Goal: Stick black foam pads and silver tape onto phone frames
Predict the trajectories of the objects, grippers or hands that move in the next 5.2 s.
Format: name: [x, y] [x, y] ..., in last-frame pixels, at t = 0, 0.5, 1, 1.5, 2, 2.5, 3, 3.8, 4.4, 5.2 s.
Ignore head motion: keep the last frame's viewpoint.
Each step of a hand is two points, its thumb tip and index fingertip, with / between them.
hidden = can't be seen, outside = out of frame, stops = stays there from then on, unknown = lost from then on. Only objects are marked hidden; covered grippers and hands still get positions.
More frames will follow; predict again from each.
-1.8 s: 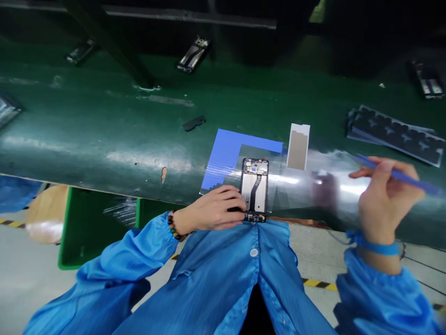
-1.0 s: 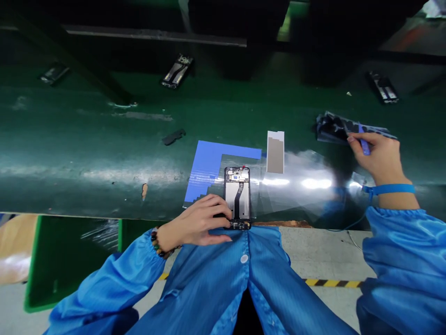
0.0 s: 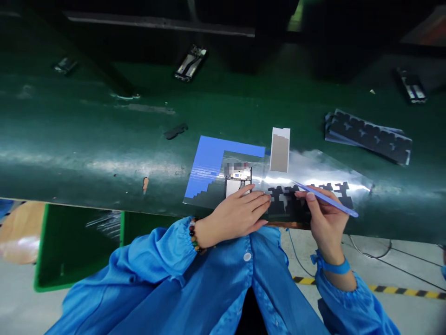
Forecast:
blue tweezers: [328, 199] [330, 199] [313, 199] [287, 195] [274, 192] [273, 192] [289, 190] stops
black phone frame: [239, 184] [239, 184] [239, 184] [238, 198] [237, 197] [237, 197] [238, 198] stops
clear sheet of black foam pads: [310, 202] [310, 203] [309, 203] [320, 200] stops
small black plastic cover: [176, 130] [176, 130] [176, 130] [176, 130] [176, 130] [176, 130] [176, 130] [181, 132] [242, 218] [241, 203]
black foam pad: [277, 200] [277, 200] [277, 201] [250, 185] [239, 184] [239, 184] [240, 186] stops
left hand: [268, 222]/[270, 203] [269, 223]/[270, 201] [267, 221]/[269, 199] [233, 181]/[238, 167] [234, 183]/[237, 165] [233, 182]/[237, 166] [233, 187]/[245, 177] [186, 139]/[179, 136] [246, 222]/[243, 210] [235, 209]/[242, 197]
right hand: [307, 196]/[309, 190] [313, 195]/[314, 191] [300, 193]/[312, 200] [273, 186]/[286, 195] [260, 183]/[272, 193] [260, 182]/[272, 193] [275, 179]/[287, 189] [281, 177]/[289, 183] [278, 179]/[287, 183] [278, 179]/[284, 183]

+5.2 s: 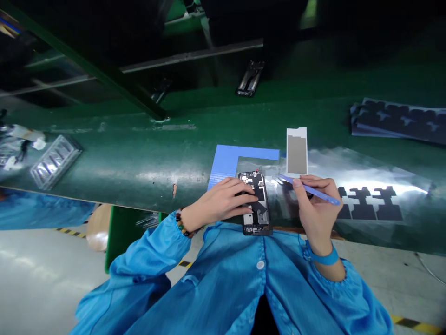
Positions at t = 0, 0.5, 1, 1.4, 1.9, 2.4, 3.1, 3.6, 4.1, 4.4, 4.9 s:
blue tweezers: [311, 190] [310, 190] [318, 189] [320, 189] [315, 188] [314, 186] [287, 171] [256, 182] [284, 173] [280, 174] [332, 184]
black phone frame: [254, 203] [254, 202] [254, 202] [271, 83] [315, 69] stops
black phone frame: [250, 78] [250, 78] [250, 78] [250, 78] [274, 62] [265, 109] [248, 192] [250, 195] [250, 194] [251, 194] [254, 195]
black foam pad: [259, 189] [257, 190] [258, 187] [278, 74] [319, 64] stops
left hand: [251, 212]/[258, 200] [247, 220]/[254, 211] [233, 227]/[244, 228] [259, 108]/[261, 114] [284, 86]/[284, 75] unknown
right hand: [295, 181]/[302, 185] [294, 180]/[302, 185] [304, 180]/[314, 185] [306, 179]/[313, 185] [302, 180]/[307, 184] [302, 182]/[307, 183] [274, 166]/[283, 169] [245, 179]/[255, 184] [272, 169]/[288, 175] [269, 169]/[283, 176] [317, 175]/[331, 184]

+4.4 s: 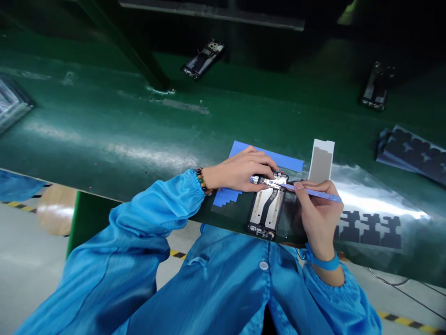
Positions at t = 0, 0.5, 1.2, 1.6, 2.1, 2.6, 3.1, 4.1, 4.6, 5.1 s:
blue tweezers: [308, 192] [362, 213] [378, 236] [368, 224] [319, 207] [332, 213] [318, 212] [312, 212] [311, 212] [347, 216]
black phone frame: [268, 205] [268, 205] [268, 191] [267, 203] [269, 207] [268, 205] [270, 205] stops
black foam pad: [331, 223] [331, 223] [327, 225] [320, 205] [276, 191] [291, 195] [280, 189] [276, 191] stops
left hand: [269, 186]/[275, 182] [270, 187]/[269, 190] [300, 256]/[309, 237] [276, 192]/[287, 182] [268, 186]/[279, 176] [267, 187]/[276, 181] [268, 186]/[280, 170] [267, 187]/[277, 172] [268, 187]/[276, 175] [267, 188]/[284, 182]
right hand: [297, 184]/[309, 193] [348, 200]/[358, 211] [366, 226]/[382, 240] [358, 214]/[371, 228] [306, 196]/[321, 211] [322, 200]/[336, 216] [306, 197]/[319, 215] [301, 197]/[313, 215] [301, 197]/[313, 215] [351, 209]/[345, 217]

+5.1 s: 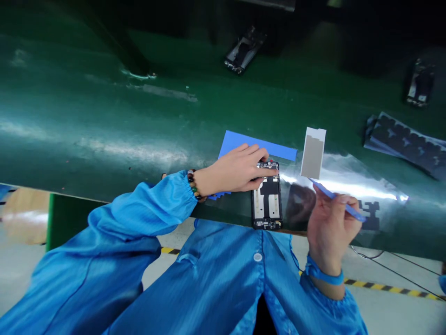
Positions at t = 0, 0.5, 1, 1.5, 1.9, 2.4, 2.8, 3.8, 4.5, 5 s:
blue tweezers: [337, 200] [278, 196] [353, 172] [351, 138] [351, 138] [351, 138] [371, 153] [294, 233] [346, 214] [342, 212]
black phone frame: [266, 195] [265, 199] [265, 199] [265, 199] [265, 199] [265, 199] [265, 199] [265, 196] [326, 68] [278, 21]
left hand: [260, 179]/[277, 172] [232, 207]/[239, 201] [283, 184]/[285, 168] [307, 168]/[305, 150] [307, 167]/[305, 150] [307, 167]/[306, 149] [302, 170]/[303, 151] [253, 230]/[254, 229] [258, 89]/[259, 85] [263, 65]/[265, 57]
right hand: [341, 194]/[335, 202] [267, 192]/[280, 197] [340, 163]/[355, 172] [338, 130]/[352, 138] [337, 130]/[351, 139] [337, 130]/[350, 139] [352, 148]/[369, 159] [280, 227]/[294, 235] [331, 202]/[339, 210] [327, 200]/[336, 208]

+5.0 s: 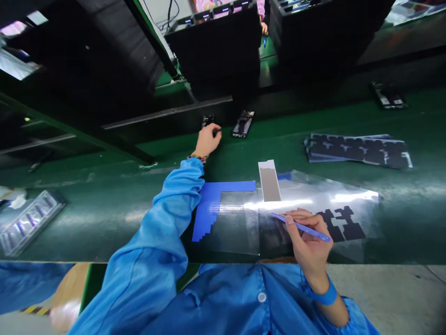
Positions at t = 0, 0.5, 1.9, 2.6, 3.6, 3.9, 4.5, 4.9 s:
blue tweezers: [301, 227] [301, 227] [296, 211] [280, 189] [226, 232] [269, 212] [268, 216] [285, 213]
black phone frame: [208, 122] [212, 136] stops
black phone frame: [243, 124] [247, 117] [247, 243] stops
left hand: [220, 135]/[220, 130] [249, 126]/[238, 116] [241, 239]/[235, 218] [248, 206]/[255, 195] [232, 210]/[232, 177] [229, 206]/[236, 193] [237, 224]/[242, 224] [238, 224]/[242, 225]
right hand: [286, 219]/[296, 224] [287, 218]/[296, 224] [278, 206]/[292, 208] [269, 185]/[284, 188] [218, 231]/[227, 234] [255, 210]/[271, 213] [256, 214]/[269, 218] [270, 211]/[286, 215]

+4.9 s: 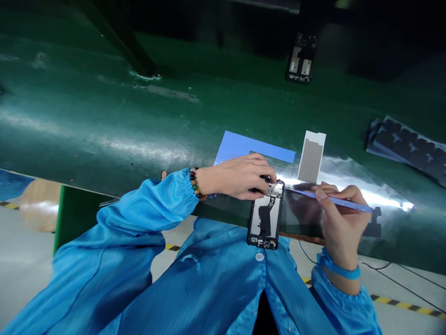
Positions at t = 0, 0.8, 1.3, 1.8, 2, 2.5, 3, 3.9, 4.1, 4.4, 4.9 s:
blue tweezers: [333, 200] [402, 235] [397, 234] [323, 217] [314, 219] [310, 220] [310, 220] [310, 221] [309, 220] [343, 221] [389, 174]
black foam pad: [333, 220] [333, 220] [351, 218] [283, 198] [275, 197] stops
left hand: [264, 193]/[266, 194] [287, 210]/[282, 207] [314, 248]/[315, 226] [264, 194]/[274, 182] [265, 194]/[277, 181] [265, 194]/[275, 182] [264, 194]/[273, 183] [264, 193]/[273, 184] [264, 194]/[272, 188] [262, 195]/[278, 192] [291, 182]/[299, 169]
right hand: [313, 192]/[330, 201] [380, 218]/[398, 233] [382, 222]/[397, 235] [309, 206]/[324, 220] [303, 206]/[316, 223] [298, 206]/[311, 223] [299, 207]/[311, 224] [298, 207]/[310, 223] [297, 206]/[309, 223] [337, 208]/[342, 220] [383, 165]/[389, 173]

